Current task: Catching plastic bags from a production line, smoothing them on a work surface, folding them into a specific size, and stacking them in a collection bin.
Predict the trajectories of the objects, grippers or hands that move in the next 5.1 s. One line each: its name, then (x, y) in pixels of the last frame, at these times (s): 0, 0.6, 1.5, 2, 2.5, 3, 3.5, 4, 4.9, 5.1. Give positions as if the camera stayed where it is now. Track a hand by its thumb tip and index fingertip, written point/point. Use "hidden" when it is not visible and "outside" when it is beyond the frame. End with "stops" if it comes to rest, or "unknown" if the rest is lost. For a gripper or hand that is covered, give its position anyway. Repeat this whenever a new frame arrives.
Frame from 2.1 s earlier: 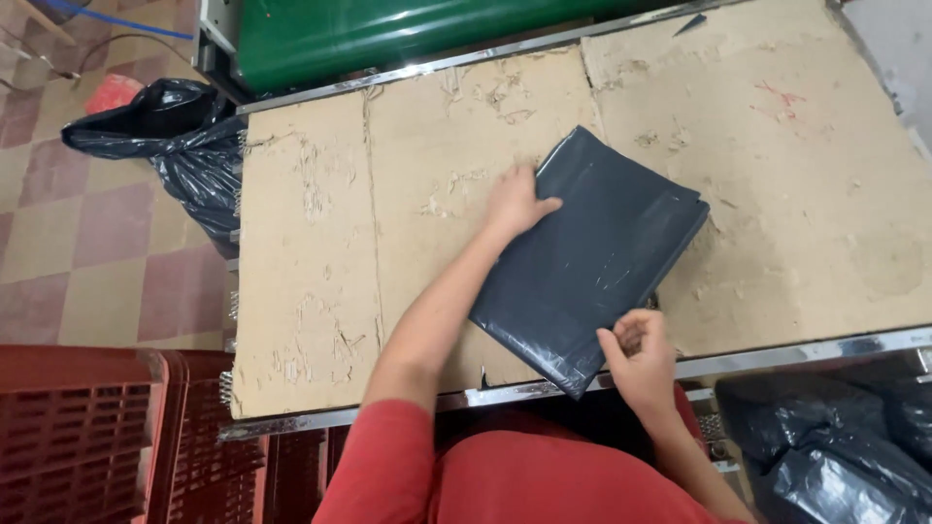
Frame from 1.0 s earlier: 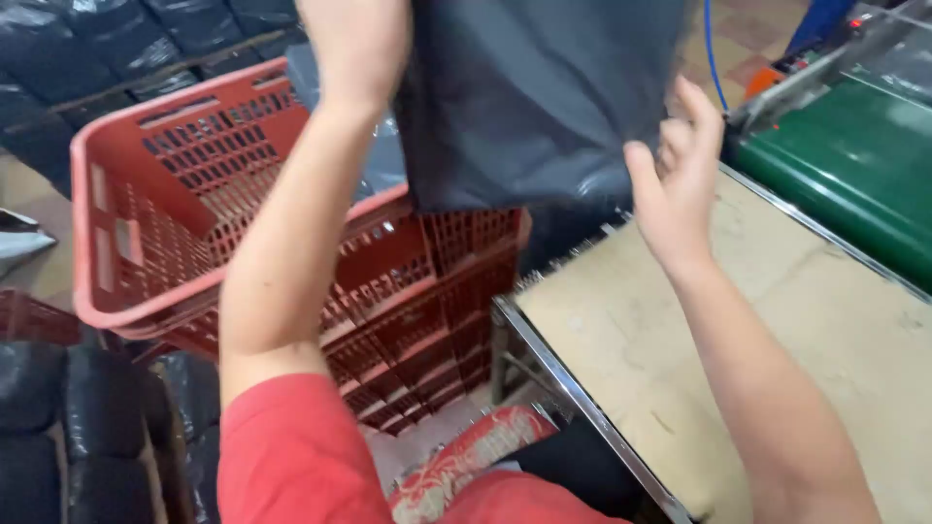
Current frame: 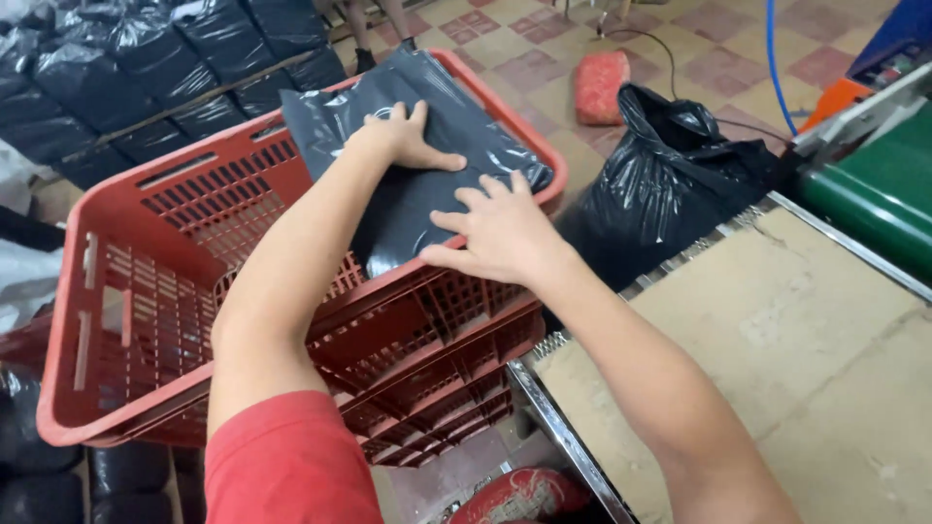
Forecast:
folded black plastic bags: (430, 167) (448, 158) stops
left hand: (475, 170)/(420, 102) (587, 199)/(589, 144) outside outside outside outside outside stops
right hand: (423, 254)/(436, 220) (834, 469)/(863, 415) outside stops

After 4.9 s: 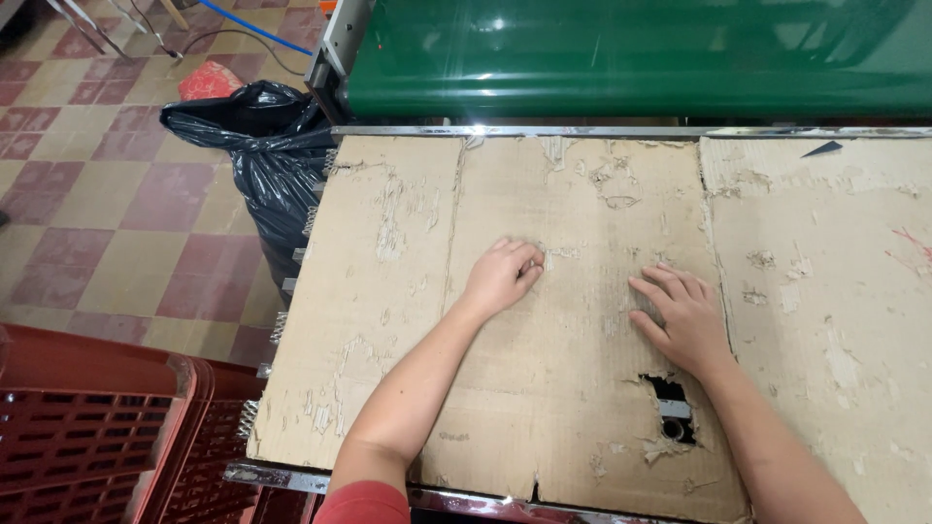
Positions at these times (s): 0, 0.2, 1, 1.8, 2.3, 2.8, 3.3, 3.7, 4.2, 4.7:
left hand: (538, 271)/(539, 265) (538, 271)/(538, 265) (538, 271)/(538, 264) (539, 271)/(539, 264) (537, 174)/(532, 173) (490, 102)/(504, 107) (469, 159)/(458, 153) (356, 436)/(303, 433) (373, 157)/(359, 205) (328, 317)/(291, 311)
right hand: (629, 313)/(630, 282) (629, 313)/(630, 282) (629, 312)/(630, 280) (630, 312)/(631, 280) (631, 314)/(634, 283) (636, 311)/(636, 283) (696, 285)/(736, 246) (778, 403)/(743, 404) outside (788, 331)/(779, 324)

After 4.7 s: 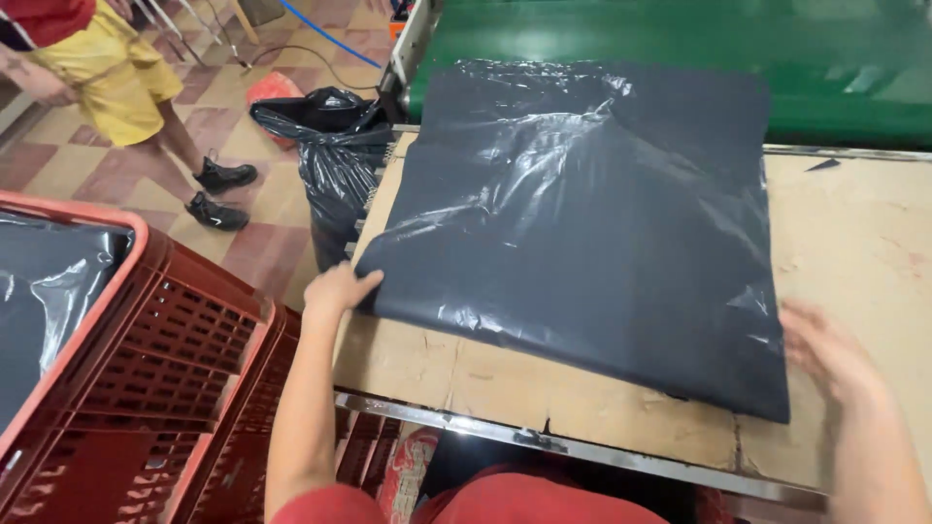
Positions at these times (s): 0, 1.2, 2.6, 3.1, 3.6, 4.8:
black plastic bags: (582, 226) (576, 276) (574, 315) (568, 318) (581, 290) (558, 283)
left hand: (384, 267)/(351, 264) (562, 277)/(566, 248) (461, 219)/(458, 196) (381, 192)/(393, 180) (458, 166)/(457, 160) (579, 274)/(577, 243)
right hand: (778, 313)/(772, 309) (581, 315)/(578, 280) (770, 281)/(767, 270) (775, 259)/(738, 242) (704, 193)/(711, 185) (565, 244)/(573, 232)

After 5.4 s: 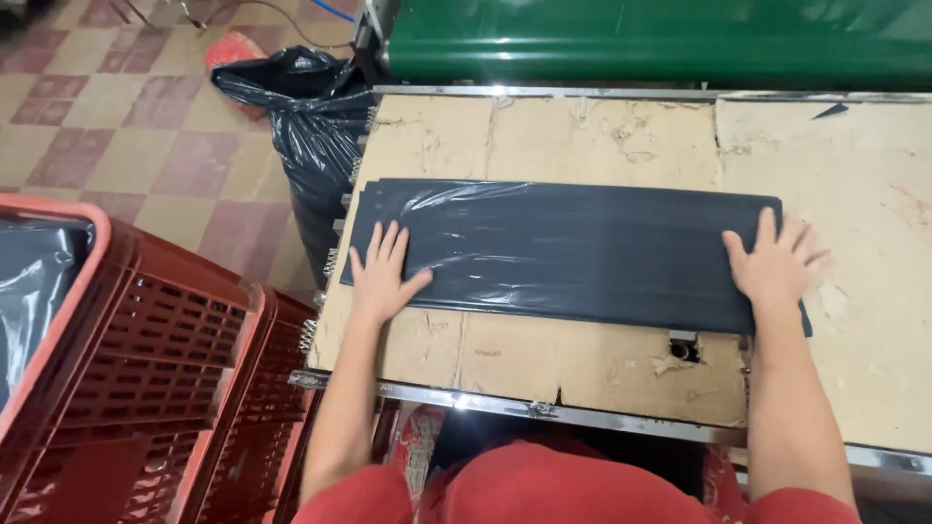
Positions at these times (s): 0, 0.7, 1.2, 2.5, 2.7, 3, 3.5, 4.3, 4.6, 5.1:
black plastic bags: (575, 255) (593, 294) (664, 271) (659, 272) (655, 284) (636, 300) (653, 300) (572, 247) (227, 190) outside
left hand: (435, 274)/(411, 230) (505, 393)/(491, 385) (562, 287)/(558, 292) (661, 185)/(661, 140) (686, 188)/(707, 155) (676, 194)/(661, 186) (683, 190)/(667, 169) (496, 244)/(483, 204) unknown
right hand: (723, 233)/(762, 209) (522, 403)/(511, 372) (712, 332)/(686, 324) (732, 213)/(733, 209) (731, 211)/(727, 216) (722, 215)/(739, 231) (745, 217)/(756, 234) (669, 135)/(643, 128) (347, 293)/(345, 300) (36, 241)/(38, 224)

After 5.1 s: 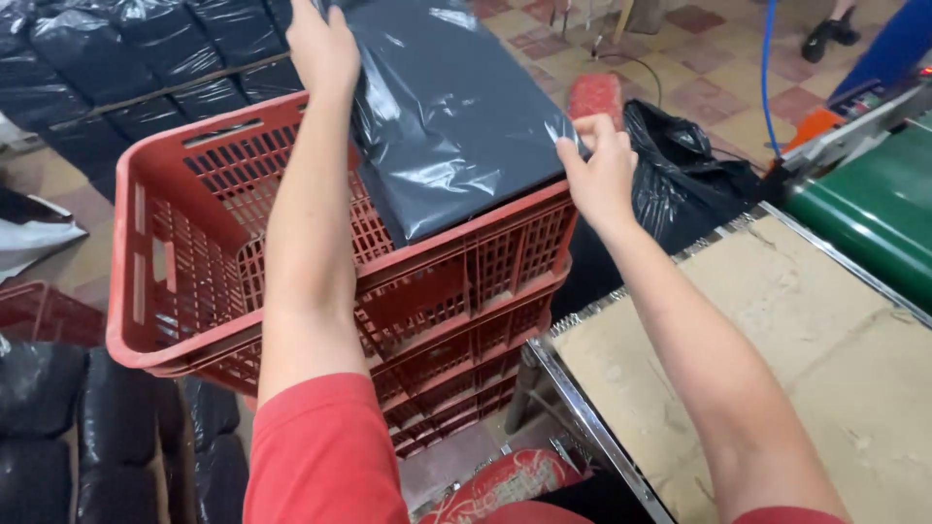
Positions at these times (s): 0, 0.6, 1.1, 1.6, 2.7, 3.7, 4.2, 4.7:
black plastic bags: (449, 119) (440, 147) (404, 149) (467, 151) stops
left hand: (329, 6)/outside (521, 122)/(481, 76) (526, 141)/(484, 97) (539, 125)/(539, 85) (901, 493)/(897, 477) (885, 492)/(890, 478) stops
right hand: (564, 141)/(573, 133) (507, 244)/(525, 179) (499, 248)/(524, 186) (834, 442)/(871, 408) outside outside stops

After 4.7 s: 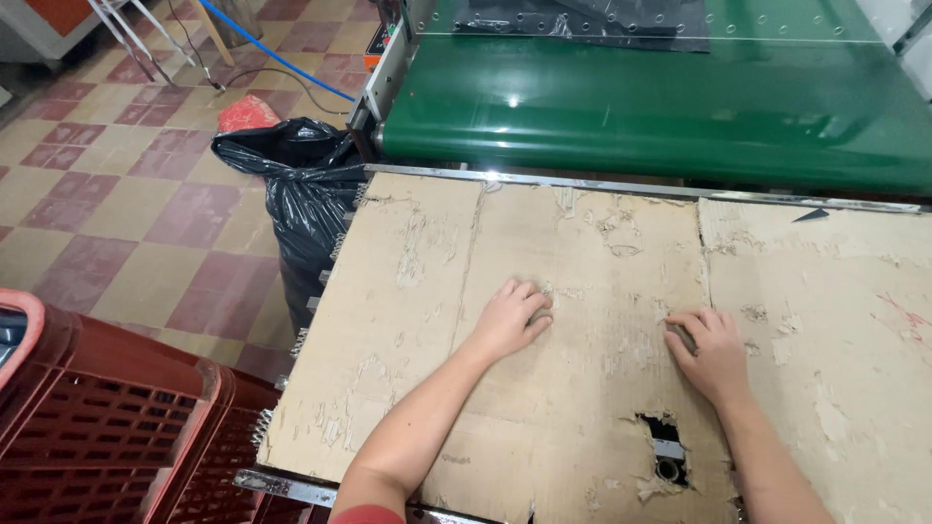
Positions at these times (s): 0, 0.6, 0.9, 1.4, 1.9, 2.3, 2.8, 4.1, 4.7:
black plastic bags: (582, 20) (582, 20) (582, 20) (639, 93) outside outside outside outside outside
left hand: (546, 322)/(546, 309) (546, 322)/(546, 309) (553, 262)/(548, 251) (560, 147)/(558, 168) (597, 137)/(572, 149) outside (377, 446)/(390, 418) outside (398, 415)/(369, 405)
right hand: (666, 332)/(668, 322) (666, 332)/(669, 322) (663, 332)/(666, 323) (663, 332)/(666, 322) (765, 288)/(723, 268) outside/(796, 415) (713, 478)/(745, 505) (768, 522)/(782, 476) outside/(819, 523)

